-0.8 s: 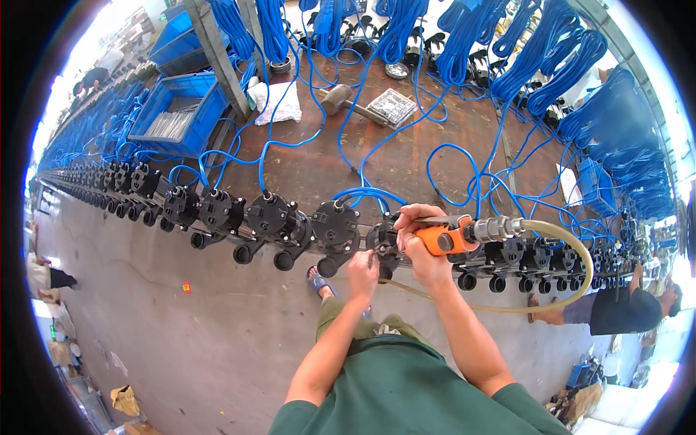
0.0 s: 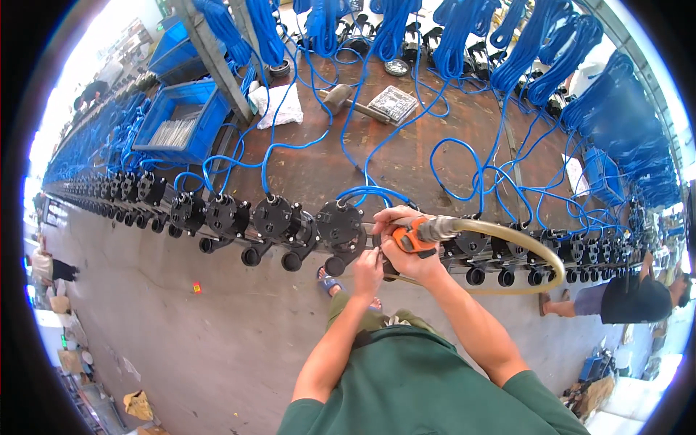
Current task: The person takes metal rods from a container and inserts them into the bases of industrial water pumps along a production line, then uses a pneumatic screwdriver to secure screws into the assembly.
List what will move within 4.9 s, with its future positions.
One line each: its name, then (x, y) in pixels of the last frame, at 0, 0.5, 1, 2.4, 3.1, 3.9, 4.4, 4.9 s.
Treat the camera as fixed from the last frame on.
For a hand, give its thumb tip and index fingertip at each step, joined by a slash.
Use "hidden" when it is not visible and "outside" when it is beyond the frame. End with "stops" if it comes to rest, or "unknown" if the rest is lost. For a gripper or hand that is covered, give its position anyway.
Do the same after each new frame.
orange pneumatic screwdriver with air hose: (415, 236) (522, 271) (508, 249) (473, 219) (419, 211) (436, 194) (520, 257) (491, 236)
left hand: (381, 257)/(379, 250) (394, 178)/(395, 176) (395, 231)/(405, 238) (375, 236)/(383, 236) (378, 236)/(381, 234) (320, 217)/(321, 214) (413, 258)/(423, 260) (415, 252)/(419, 250)
right hand: (387, 239)/(381, 222) (490, 253)/(501, 234) (476, 231)/(484, 219) (445, 205)/(456, 191) (391, 197)/(395, 183) (396, 197)/(399, 163) (490, 255)/(492, 223) (462, 236)/(461, 210)

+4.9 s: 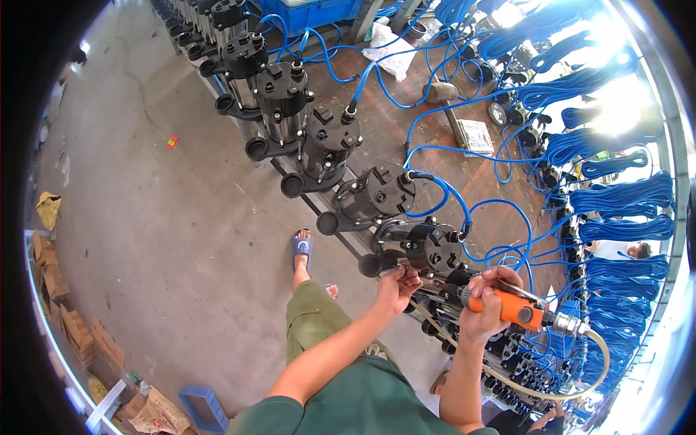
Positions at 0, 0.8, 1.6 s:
orange pneumatic screwdriver with air hose: (511, 308) (496, 297) (447, 243)
left hand: (402, 267)/(407, 267) (397, 269)/(402, 270) (396, 262)/(386, 230)
right hand: (487, 290)/(503, 268) (465, 279)/(475, 267) (417, 235)/(424, 216)

